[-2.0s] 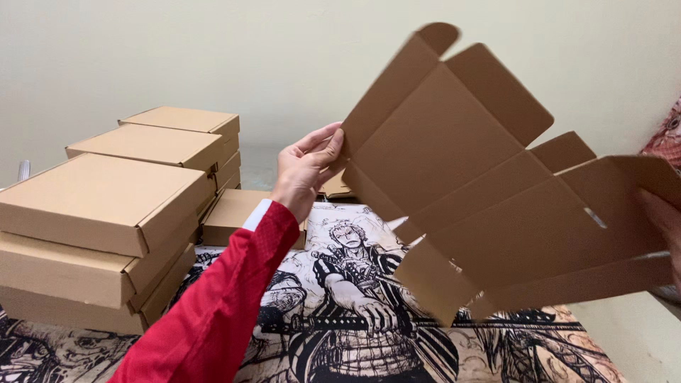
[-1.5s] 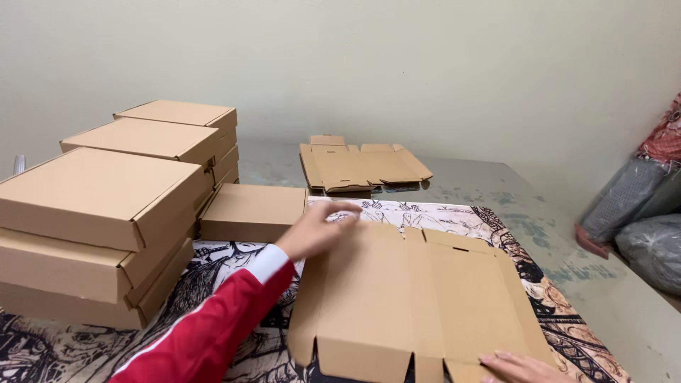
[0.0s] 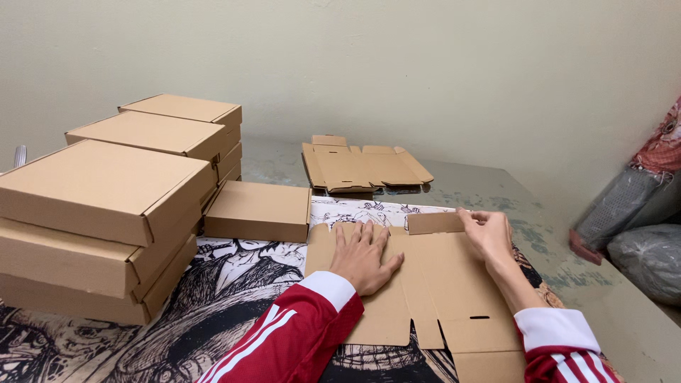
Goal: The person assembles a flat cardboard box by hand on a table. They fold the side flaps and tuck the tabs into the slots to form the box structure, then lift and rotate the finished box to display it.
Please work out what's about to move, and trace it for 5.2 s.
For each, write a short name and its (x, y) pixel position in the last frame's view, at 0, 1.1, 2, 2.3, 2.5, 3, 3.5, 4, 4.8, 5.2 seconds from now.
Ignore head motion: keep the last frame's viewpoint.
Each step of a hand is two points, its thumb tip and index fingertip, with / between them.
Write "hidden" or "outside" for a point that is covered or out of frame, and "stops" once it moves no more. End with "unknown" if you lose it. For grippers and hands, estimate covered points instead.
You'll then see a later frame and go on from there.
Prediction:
right hand: (457, 212)/(464, 215) (443, 235)/(441, 229) (445, 233)/(450, 234) (446, 238)/(459, 250) (447, 238)/(451, 253) (435, 239)/(439, 252) (428, 232)/(436, 233) (423, 231)/(435, 229) (411, 231)/(412, 227) (416, 231)/(420, 225)

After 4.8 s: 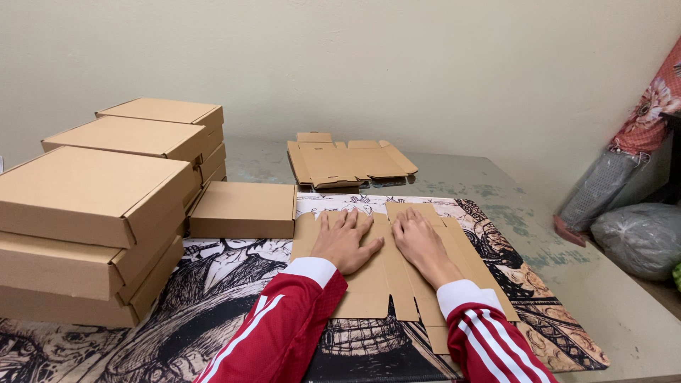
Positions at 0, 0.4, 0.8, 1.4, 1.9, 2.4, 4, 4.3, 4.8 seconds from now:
flat die-cut cardboard box blank: (396, 263) (396, 263) (396, 263) (396, 263) (397, 264) (397, 264) (411, 260) stops
left hand: (382, 240)/(373, 218) (381, 241)/(373, 218) (381, 240)/(372, 219) (377, 236)/(372, 218) (360, 215)/(362, 211) (358, 214)/(361, 212) unknown
right hand: (396, 221)/(398, 217) (401, 220)/(405, 215) (422, 233)/(440, 232) (390, 228)/(397, 239) (369, 231)/(367, 224) (358, 231)/(357, 218) (342, 221)/(358, 238) (335, 220)/(342, 221) (339, 225)/(334, 217)

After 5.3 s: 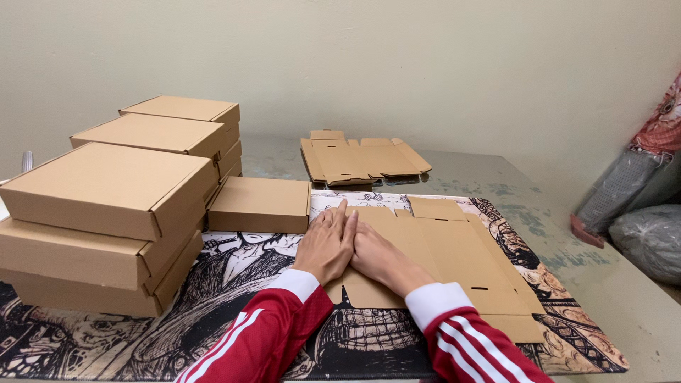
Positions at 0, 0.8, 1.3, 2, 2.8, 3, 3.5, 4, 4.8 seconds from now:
left hand: (360, 216)/(347, 203) (354, 218)/(349, 221) (361, 221)/(352, 216) (382, 243)/(370, 227) (436, 272)/(415, 232) (443, 280)/(417, 234) (441, 278)/(416, 236) (441, 278)/(416, 236) (442, 283)/(416, 236)
right hand: (343, 244)/(339, 235) (336, 286)/(336, 265) (396, 285)/(386, 250) (397, 277)/(391, 240) (442, 283)/(429, 246) (461, 284)/(447, 245) (477, 306)/(464, 251) (454, 307)/(452, 251) (489, 304)/(479, 247)

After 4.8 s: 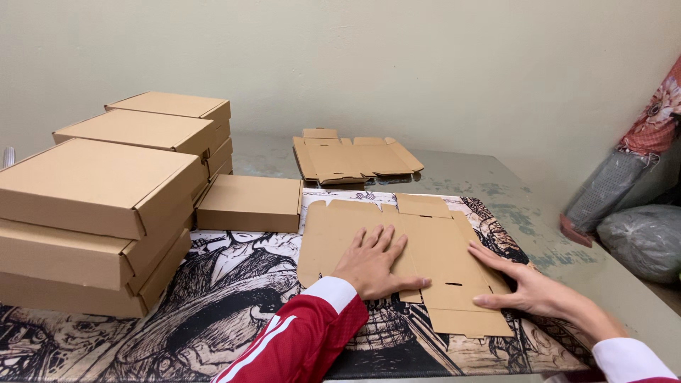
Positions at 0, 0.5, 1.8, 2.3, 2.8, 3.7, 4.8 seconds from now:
left hand: (430, 283)/(405, 235) (433, 291)/(407, 236) (434, 288)/(407, 239) (427, 275)/(407, 239) (419, 269)/(403, 236) (401, 252)/(390, 229) (402, 254)/(394, 231)
right hand: (477, 302)/(468, 246) (491, 281)/(478, 246) (443, 224)/(441, 212) (421, 212)/(444, 212) (401, 217)/(400, 211) (414, 214)/(412, 220) (393, 211)/(393, 204)

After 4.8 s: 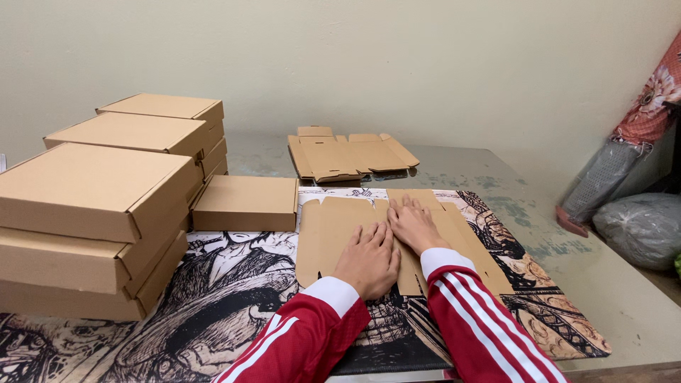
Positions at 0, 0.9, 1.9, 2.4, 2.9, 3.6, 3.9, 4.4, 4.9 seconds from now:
flat die-cut cardboard box blank: (399, 245) (400, 245) (406, 243) (428, 228) (484, 139) (411, 169) (416, 144) (421, 137) (422, 143)
left hand: (400, 251)/(392, 229) (361, 231)/(341, 211) (338, 195)/(335, 198) (304, 165)/(322, 166) (314, 167)/(334, 164) (388, 211)/(381, 208) stops
right hand: (391, 209)/(391, 202) (436, 219)/(438, 210) (498, 244)/(490, 232) (543, 247)/(517, 224) (585, 174)/(606, 211) (452, 222)/(454, 216) (467, 218)/(467, 225) (467, 217)/(468, 223) (473, 214)/(474, 223)

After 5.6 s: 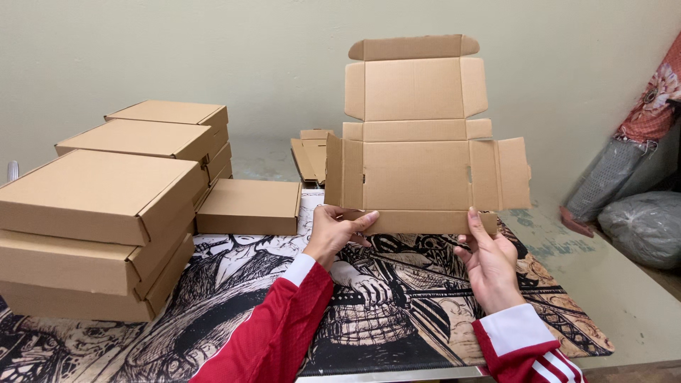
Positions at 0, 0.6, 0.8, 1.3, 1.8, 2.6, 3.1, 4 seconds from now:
flat die-cut cardboard box blank: (416, 140) (417, 134) (418, 136) (417, 144) (424, 145) (445, 142) (435, 139) (386, 163)
left hand: (378, 215)/(369, 213) (384, 220)/(371, 202) (384, 222)/(371, 204) (380, 219)/(372, 211) (383, 224)/(371, 210) (379, 211)/(369, 209) (402, 236)/(397, 225) (377, 194)/(375, 202)
right hand: (470, 209)/(470, 220) (482, 204)/(477, 215) (476, 205)/(475, 215) (466, 207)/(467, 214) (451, 213)/(455, 215) (437, 223)/(445, 221) (438, 219)/(444, 225) (441, 213)/(441, 214)

